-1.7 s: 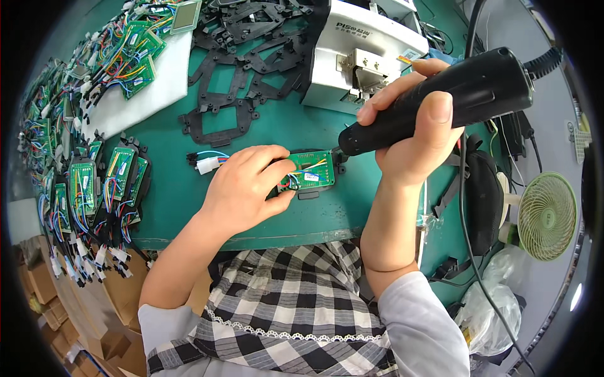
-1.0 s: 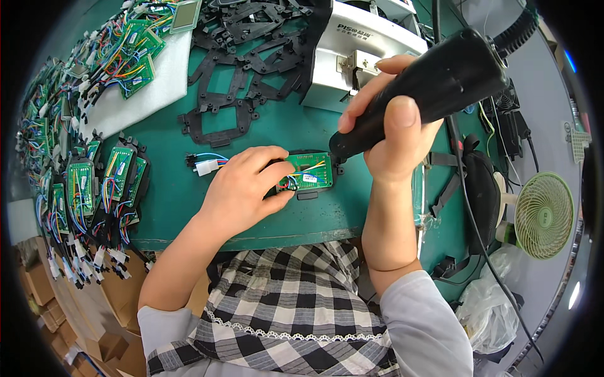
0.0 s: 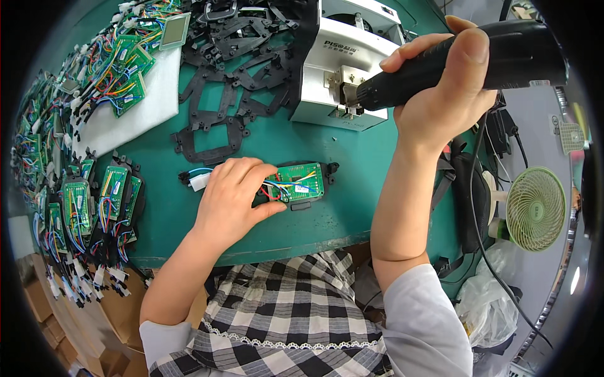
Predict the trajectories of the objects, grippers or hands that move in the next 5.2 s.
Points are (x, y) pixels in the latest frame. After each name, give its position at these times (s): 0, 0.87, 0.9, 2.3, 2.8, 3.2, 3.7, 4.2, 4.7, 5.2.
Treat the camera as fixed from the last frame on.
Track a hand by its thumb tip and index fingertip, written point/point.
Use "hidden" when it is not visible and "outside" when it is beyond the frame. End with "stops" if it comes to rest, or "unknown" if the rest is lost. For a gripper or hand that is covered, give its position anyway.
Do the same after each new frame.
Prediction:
black electric screwdriver: (458, 68) (414, 143) (412, 143) (354, 85) (314, 90) (471, 83) (461, 87) (362, 131) (335, 170) (419, 134)
green circuit board on black bracket: (295, 183) (290, 179) (290, 179) (284, 184) (282, 189) (296, 183) (294, 184) (277, 191) (271, 199) (283, 192)
left hand: (277, 208)/(271, 172) (278, 202)/(266, 169) (278, 202)/(266, 169) (280, 205)/(274, 180) (281, 202)/(275, 178) (284, 201)/(272, 179) (270, 183)/(269, 174) (268, 180)/(271, 169) (270, 182)/(272, 175) (295, 210)/(294, 169)
right hand: (479, 33)/(441, 19) (405, 152)/(389, 99) (402, 160)/(387, 102) (318, 92)/(318, 52) (272, 137)/(273, 72) (515, 71)/(471, 34) (482, 71)/(442, 33) (336, 170)/(323, 90) (289, 224)/(279, 116) (473, 114)/(422, 74)

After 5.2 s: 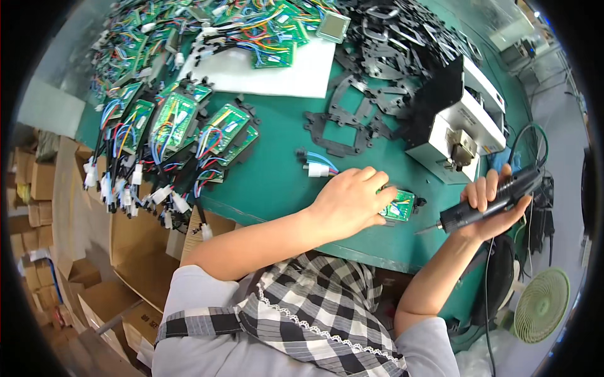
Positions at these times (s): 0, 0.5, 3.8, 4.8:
black electric screwdriver: (491, 202) (486, 203) (534, 271) (473, 212)
green circuit board on black bracket: (393, 204) (177, 113) (172, 115) (172, 115)
bunch of black plastic brackets: hidden (388, 53) (388, 53) (400, 49)
left hand: (377, 224)/(393, 191) (210, 145)/(190, 113) unknown
right hand: (529, 201)/(509, 160) (518, 204)/(502, 173) (540, 302)/(564, 256) (481, 206)/(479, 189)

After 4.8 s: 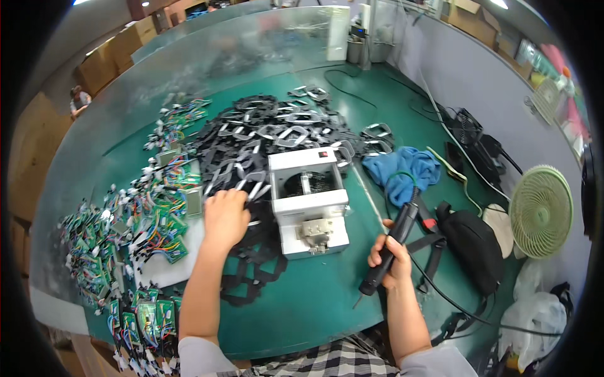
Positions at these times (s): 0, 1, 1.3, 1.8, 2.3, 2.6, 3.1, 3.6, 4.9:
black electric screwdriver: (390, 247) (396, 248) (392, 247) (394, 248) (392, 248) (391, 246) (390, 246) (389, 244) (360, 243)
circuit board with grey LCD screen: (194, 203) (194, 203) (197, 200) (142, 188) hidden hidden hidden hidden hidden
black bezel with silver trim: hidden hidden hidden hidden hidden (211, 184) (197, 184) (183, 226) (244, 217)
bunch of black plastic brackets: (236, 193) (241, 240) stops
left hand: (244, 209)/(242, 201) (213, 224)/(207, 209) (210, 212)/(199, 184) (142, 191)/(134, 185) (170, 241)/(160, 246) (222, 167)/(212, 169) (210, 173)/(202, 174) (197, 192)/(213, 199) (244, 213)/(225, 193)
right hand: (390, 240)/(386, 221) (398, 234)/(393, 219) (394, 232)/(388, 219) (396, 233)/(391, 219) (394, 232)/(390, 219) (391, 232)/(387, 218) (392, 232)/(388, 219) (389, 231)/(385, 218) (352, 246)/(376, 213)

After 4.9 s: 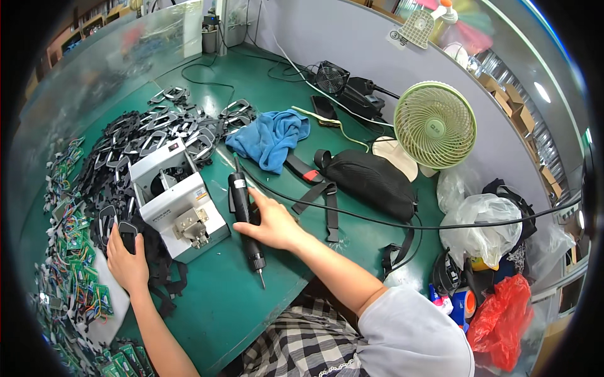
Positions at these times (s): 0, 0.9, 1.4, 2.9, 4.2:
black electric screwdriver: (245, 221) (262, 206) (268, 200) (291, 196) (193, 196)
green circuit board with wires: (100, 303) (100, 303) (100, 303) (211, 306) (211, 298)
black plastic bracket: hidden hidden (147, 273) (215, 311) (215, 299)
black bezel with silver trim: (126, 238) (99, 246) stops
left hand: (135, 237)/(113, 224) (106, 221)/(102, 221) (150, 273)/(145, 272) (217, 320)/(198, 306) (217, 315)/(198, 303)
right hand: (238, 228)/(251, 188) (258, 206)/(266, 179) (265, 195)/(271, 175) (294, 176)/(287, 173) (177, 208)/(189, 153)

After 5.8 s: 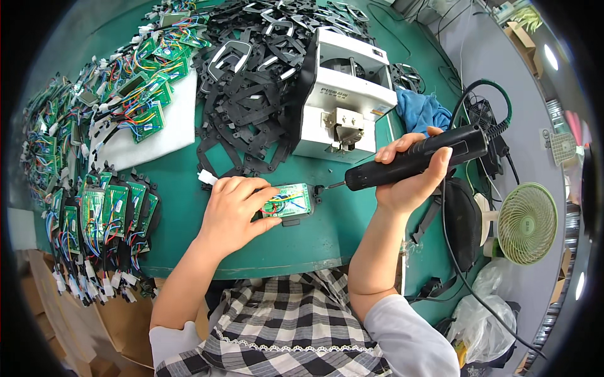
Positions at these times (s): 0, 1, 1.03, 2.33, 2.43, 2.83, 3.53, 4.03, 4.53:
black electric screwdriver: (415, 158) (369, 157) (369, 157) (394, 173) (387, 172) (374, 204) (427, 114) (326, 137) (298, 135)
right hand: (451, 153)/(429, 127) (332, 176)/(350, 122) (327, 180)/(345, 124) (401, 187)/(389, 132) (388, 188)/(383, 133) (349, 247)/(353, 159) (434, 105)/(423, 77) (308, 150)/(316, 100) (252, 184)/(269, 116)

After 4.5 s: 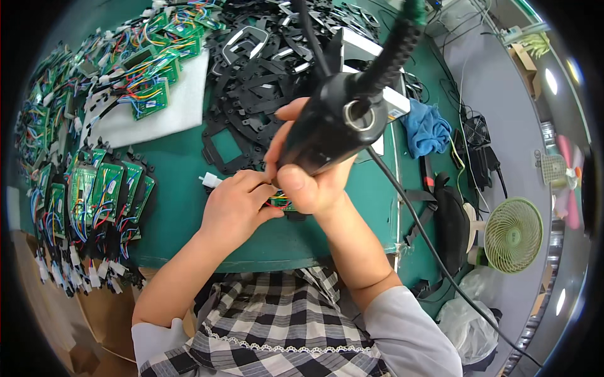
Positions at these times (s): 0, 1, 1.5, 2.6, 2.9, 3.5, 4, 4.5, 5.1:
black electric screwdriver: (326, 127) (423, 143) (350, 169) (405, 166) (412, 154) (397, 161) (407, 167) (405, 161) (413, 160)
green circuit board with wires: (281, 199) (294, 196) (285, 195) (284, 199) (68, 197) stops
black plastic bracket: (286, 205) (296, 199) (290, 201) (288, 200) (69, 197) stops
green circuit board with wires: (149, 99) (149, 99) (149, 99) (149, 99) (149, 99) (149, 99) (153, 95) (261, 115) (284, 201)
black plastic bracket: hidden hidden hidden hidden hidden (253, 109) (285, 207) stops
left hand: (280, 213)/(273, 192) (269, 201)/(271, 190) (271, 200)/(272, 190) (281, 219)/(273, 186) (79, 206)/(55, 198) (271, 104)/(259, 82) (207, 116)/(199, 103) (259, 141)/(251, 96) (279, 221)/(275, 189)
right hand: (278, 171)/(292, 105) (464, 143)/(426, 98) (345, 196)/(337, 124) (458, 156)/(421, 117) (454, 143)/(421, 116) (441, 151)/(409, 124) (451, 161)/(423, 128) (446, 155)/(419, 127) (450, 157)/(424, 129)

